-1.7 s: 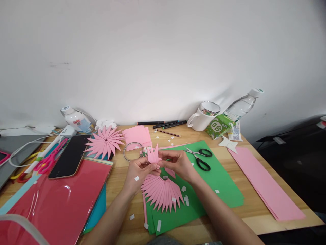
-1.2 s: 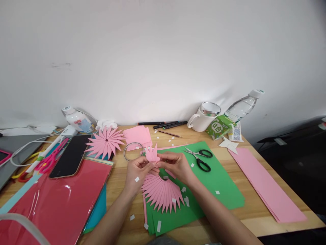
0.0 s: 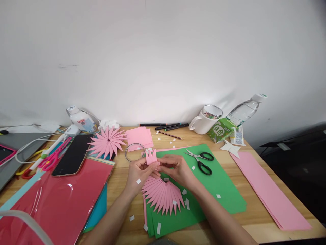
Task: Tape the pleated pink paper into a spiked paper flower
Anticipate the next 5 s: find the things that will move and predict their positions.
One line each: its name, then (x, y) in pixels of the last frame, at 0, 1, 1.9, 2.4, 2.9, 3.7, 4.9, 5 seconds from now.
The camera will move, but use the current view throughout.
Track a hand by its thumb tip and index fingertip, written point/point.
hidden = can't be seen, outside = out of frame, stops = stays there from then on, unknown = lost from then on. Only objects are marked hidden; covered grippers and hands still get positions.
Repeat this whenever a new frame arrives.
small folded pink paper spikes: (151, 157) (126, 145) (124, 147) hidden hidden (139, 147) stops
left hand: (161, 165)/(158, 166) (131, 149)/(131, 154) (132, 149)/(127, 160) unknown
right hand: (156, 168)/(152, 161) (145, 154)/(140, 156) (134, 167)/(127, 165) (129, 182)/(126, 183) (131, 177)/(130, 183) (144, 145)/(143, 151) stops

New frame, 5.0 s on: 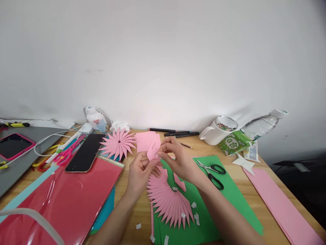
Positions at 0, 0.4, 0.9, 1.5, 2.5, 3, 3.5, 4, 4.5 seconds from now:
left hand: (160, 158)/(153, 158) (161, 157)/(154, 157) (161, 157)/(154, 157) (158, 157)/(151, 157) (155, 160)/(148, 169) stops

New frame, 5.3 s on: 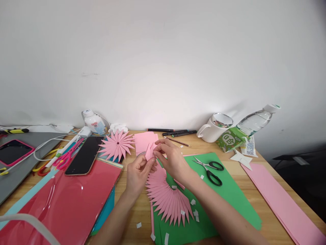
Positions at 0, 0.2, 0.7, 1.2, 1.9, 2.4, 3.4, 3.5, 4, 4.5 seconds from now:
small folded pink paper spikes: (150, 152) (150, 152) (150, 151) (138, 146) (130, 149) (127, 153) (124, 153) (123, 152) (122, 152) (125, 152)
thin white tape roll: (142, 159) (142, 159) (142, 159) (142, 159) (142, 160) (139, 160) (139, 165) stops
black-handled scissors: (211, 170) (211, 170) (211, 170) (211, 170) (211, 170) (211, 170) (208, 170) (208, 170) (171, 179) (157, 177)
left hand: (154, 159)/(149, 168) (154, 158)/(150, 167) (155, 158)/(153, 164) (143, 151)/(143, 154) (135, 152)/(135, 157) (131, 156)/(131, 158) (129, 155)/(130, 159) (129, 155)/(129, 160) (127, 155)/(128, 159) (129, 156)/(131, 160)
right hand: (156, 151)/(155, 156) (156, 151)/(155, 156) (156, 150)/(156, 155) (158, 149)/(154, 147) (147, 163)/(143, 154) (145, 159)/(144, 160) (212, 176)/(206, 169) (213, 175)/(207, 169) (172, 185)/(167, 161) (156, 180)/(149, 167)

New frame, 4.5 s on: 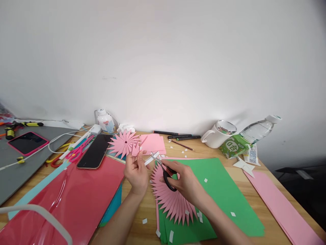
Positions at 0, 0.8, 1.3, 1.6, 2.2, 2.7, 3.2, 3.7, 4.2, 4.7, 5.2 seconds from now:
small folded pink paper spikes: (137, 148) (147, 149) (154, 150) (162, 158) (170, 172) (173, 167) (173, 166) (173, 166) (174, 168) (173, 167) (167, 156)
thin white tape roll: (148, 162) (150, 167) (153, 170) (155, 173) (149, 167) (149, 167) (149, 167) (149, 167) (149, 167) (149, 167) hidden
black-handled scissors: (166, 174) (201, 170) (205, 156) stops
left hand: (141, 152)/(141, 156) (144, 154)/(145, 150) (147, 155)/(150, 151) (155, 163)/(160, 157) (161, 175)/(168, 167) (164, 171)/(172, 164) (164, 169)/(170, 163) (164, 170)/(171, 163) (166, 172)/(172, 165) (165, 169)/(172, 165) (171, 162)/(167, 166)
right hand: (164, 177)/(158, 165) (205, 172)/(194, 161) (188, 157)/(187, 159) (187, 159)/(186, 160) (186, 153)/(189, 159) (178, 157)/(173, 165) (179, 157)/(170, 161) (178, 161)/(170, 162) (188, 170)/(174, 171) (179, 165)/(173, 166) (169, 158)/(171, 154)

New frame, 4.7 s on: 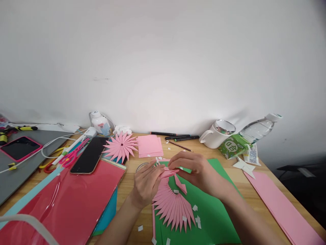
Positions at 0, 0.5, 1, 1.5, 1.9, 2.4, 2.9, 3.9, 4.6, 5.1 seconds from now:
small folded pink paper spikes: (169, 172) (162, 160) (156, 157) stops
left hand: (160, 174)/(167, 170) (167, 166)/(163, 170) (162, 159)/(159, 164) (164, 163)/(158, 168) (164, 162)/(155, 170) (165, 162)/(154, 170) (163, 162)/(155, 169) (163, 162)/(155, 169) (160, 164)/(158, 165) (160, 165)/(156, 171)
right hand: (175, 170)/(168, 172) (164, 163)/(167, 157) (167, 154)/(164, 156) (164, 157)/(161, 160) (163, 158)/(158, 159) (165, 158)/(160, 160) (163, 158)/(159, 159) (163, 159)/(160, 160) (167, 162)/(158, 160) (166, 163)/(158, 161)

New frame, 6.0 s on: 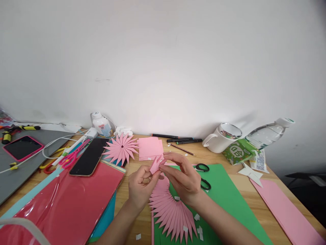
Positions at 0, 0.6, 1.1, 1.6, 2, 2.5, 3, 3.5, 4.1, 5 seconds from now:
small folded pink paper spikes: (156, 165) (157, 167) (157, 168) (157, 169) (157, 169) (157, 171) (157, 170) (158, 170) (162, 175) (176, 189)
left hand: (159, 171)/(157, 175) (159, 174)/(156, 176) (159, 174)/(157, 174) (159, 174)/(158, 175) (158, 175)/(157, 176) (158, 175)/(157, 177) (158, 174)/(157, 176) (161, 174)/(157, 176) (154, 174)/(161, 172) (168, 188)/(175, 185)
right hand: (167, 169)/(159, 167) (166, 170)/(162, 168) (166, 173)/(162, 168) (165, 174)/(162, 170) (166, 175)/(162, 173) (165, 174)/(165, 172) (165, 173)/(163, 172) (168, 170)/(164, 172) (204, 152)/(208, 153) (177, 188)/(176, 195)

